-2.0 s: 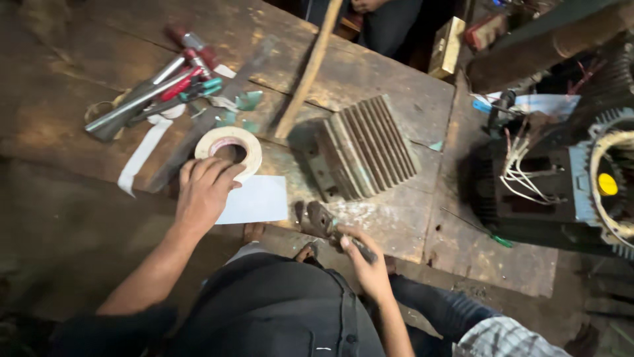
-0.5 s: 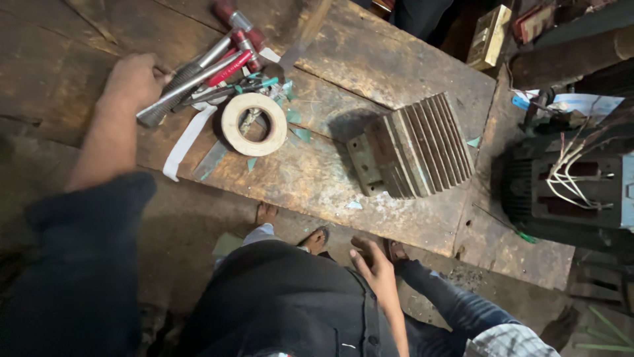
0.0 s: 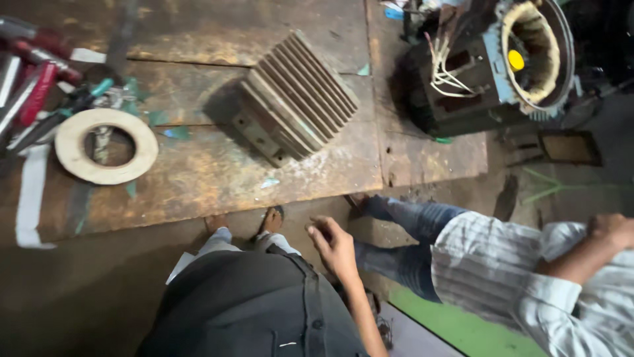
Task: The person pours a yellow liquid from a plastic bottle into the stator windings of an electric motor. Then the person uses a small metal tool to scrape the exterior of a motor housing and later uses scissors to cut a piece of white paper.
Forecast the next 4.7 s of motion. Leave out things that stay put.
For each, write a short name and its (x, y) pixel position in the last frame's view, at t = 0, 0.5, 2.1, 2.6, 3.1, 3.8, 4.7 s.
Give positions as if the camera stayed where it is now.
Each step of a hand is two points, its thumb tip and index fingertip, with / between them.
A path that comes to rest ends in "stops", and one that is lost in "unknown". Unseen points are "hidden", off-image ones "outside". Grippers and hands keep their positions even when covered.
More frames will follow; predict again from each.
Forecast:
white paper sheet: (180, 267) (180, 267) (180, 267) (186, 267) (199, 254) (244, 249) (306, 197)
brass-handled scissors: hidden hidden hidden hidden hidden (364, 216) (412, 209)

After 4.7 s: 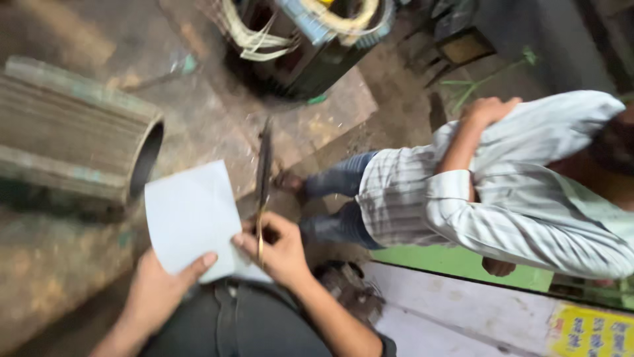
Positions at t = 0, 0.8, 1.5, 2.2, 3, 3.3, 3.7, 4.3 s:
white paper sheet: (194, 218) (160, 213) (176, 195) (206, 178) (253, 130) (246, 111) (252, 118) (247, 129)
brass-handled scissors: (263, 193) (242, 202) (319, 273) (349, 180) (310, 114) (307, 165) (303, 187) (302, 194)
left hand: (210, 258)/(202, 241) (184, 264)/(178, 255) (196, 234)/(172, 207) (235, 212)/(224, 197) (276, 163)/(256, 147) (273, 155)/(245, 132) (280, 161)/(256, 138) (276, 170)/(238, 141)
right hand: (237, 239)/(244, 233) (241, 254)/(248, 239) (366, 299)/(363, 284) (372, 224)/(356, 224) (300, 169)/(295, 161) (330, 213)/(300, 202) (329, 239)/(303, 224) (324, 246)/(303, 231)

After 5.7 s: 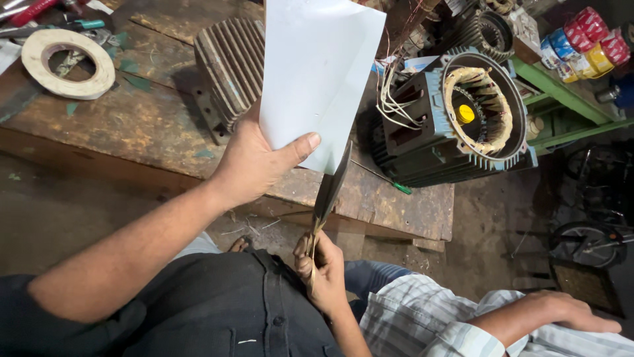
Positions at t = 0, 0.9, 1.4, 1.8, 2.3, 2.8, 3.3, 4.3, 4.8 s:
white paper sheet: (317, 79) (325, 104) (330, 131) (335, 149) (335, 158) (336, 172) (314, 177) (297, 154) (297, 154)
brass-handled scissors: (321, 212) (329, 209) (345, 204) (355, 203) (358, 201) (366, 204) (358, 198) (325, 171) (318, 166)
left hand: (314, 138)/(306, 108) (321, 161)/(319, 132) (324, 182)/(318, 147) (328, 196)/(324, 161) (330, 205)/(325, 169) (330, 219)/(328, 182) (307, 215)/(303, 173) (233, 194)/(229, 171) (167, 164)/(168, 140)
right hand: (299, 259)/(300, 254) (302, 252)/(306, 254) (314, 246)/(312, 244) (328, 250)/(317, 236) (330, 242)/(321, 230) (337, 244)/(325, 230) (336, 231)/(330, 236) (331, 180)/(339, 172) unknown

